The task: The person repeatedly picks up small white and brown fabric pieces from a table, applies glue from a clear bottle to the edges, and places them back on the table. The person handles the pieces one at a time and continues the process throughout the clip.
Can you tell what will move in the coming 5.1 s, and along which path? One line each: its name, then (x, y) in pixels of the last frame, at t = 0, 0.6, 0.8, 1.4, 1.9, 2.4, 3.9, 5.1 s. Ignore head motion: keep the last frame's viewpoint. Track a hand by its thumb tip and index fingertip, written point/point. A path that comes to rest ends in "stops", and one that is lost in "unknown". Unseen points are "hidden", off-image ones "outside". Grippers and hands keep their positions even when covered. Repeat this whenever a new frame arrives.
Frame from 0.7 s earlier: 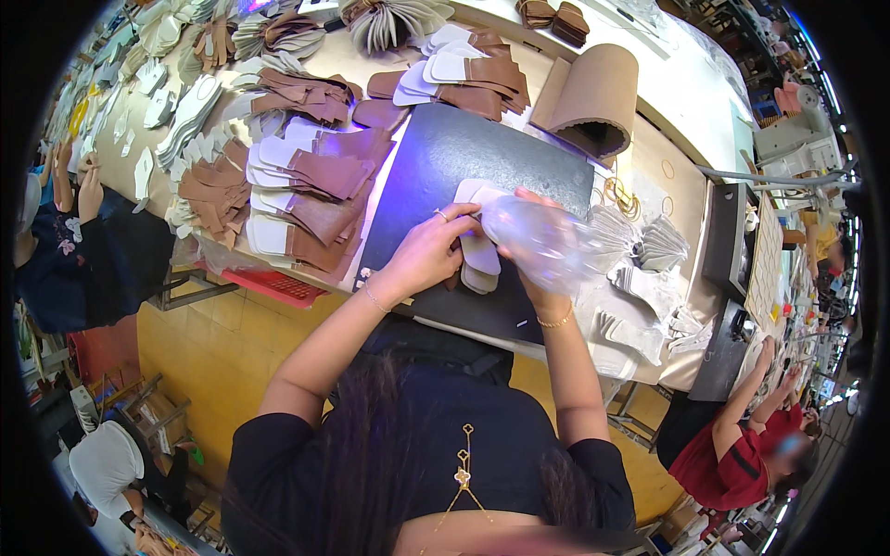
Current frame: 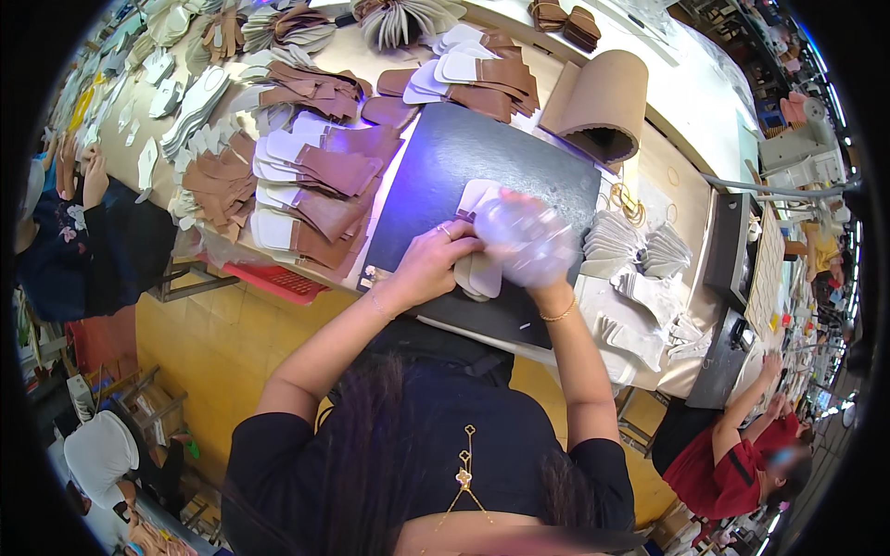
clear plastic glue bottle: (526, 238) (549, 141) (642, 174) (548, 248) (532, 220) (541, 188) (583, 220) (650, 221)
left hand: (465, 259)/(484, 244) (469, 255)/(484, 236) (466, 248)/(484, 227) (459, 243)/(478, 234) stops
right hand: (500, 228)/(520, 191) (519, 166)/(555, 134) (584, 171)/(636, 146) (506, 257)/(546, 204) (497, 223)/(529, 181) (499, 206)/(532, 166) (531, 221)/(566, 187) (600, 213)/(638, 192)

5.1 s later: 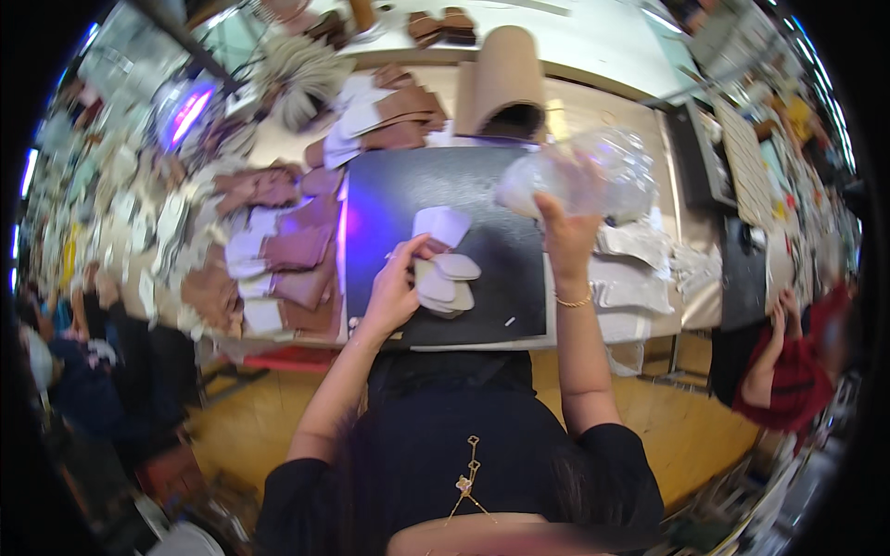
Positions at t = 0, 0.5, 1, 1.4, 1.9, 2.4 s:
clear plastic glue bottle: (578, 178) (511, 178) (484, 176) (560, 177) (480, 163) (499, 154)
left hand: (436, 280)/(436, 255) (438, 281)/(439, 256) (442, 280)/(442, 251) (443, 276)/(441, 242) (439, 278)/(448, 259) (438, 257)/(427, 229)
right hand: (523, 194)/(557, 156) (476, 207)/(498, 173) (452, 210)/(468, 181) (513, 194)/(551, 140) (446, 201)/(460, 171) (465, 179)/(490, 141)

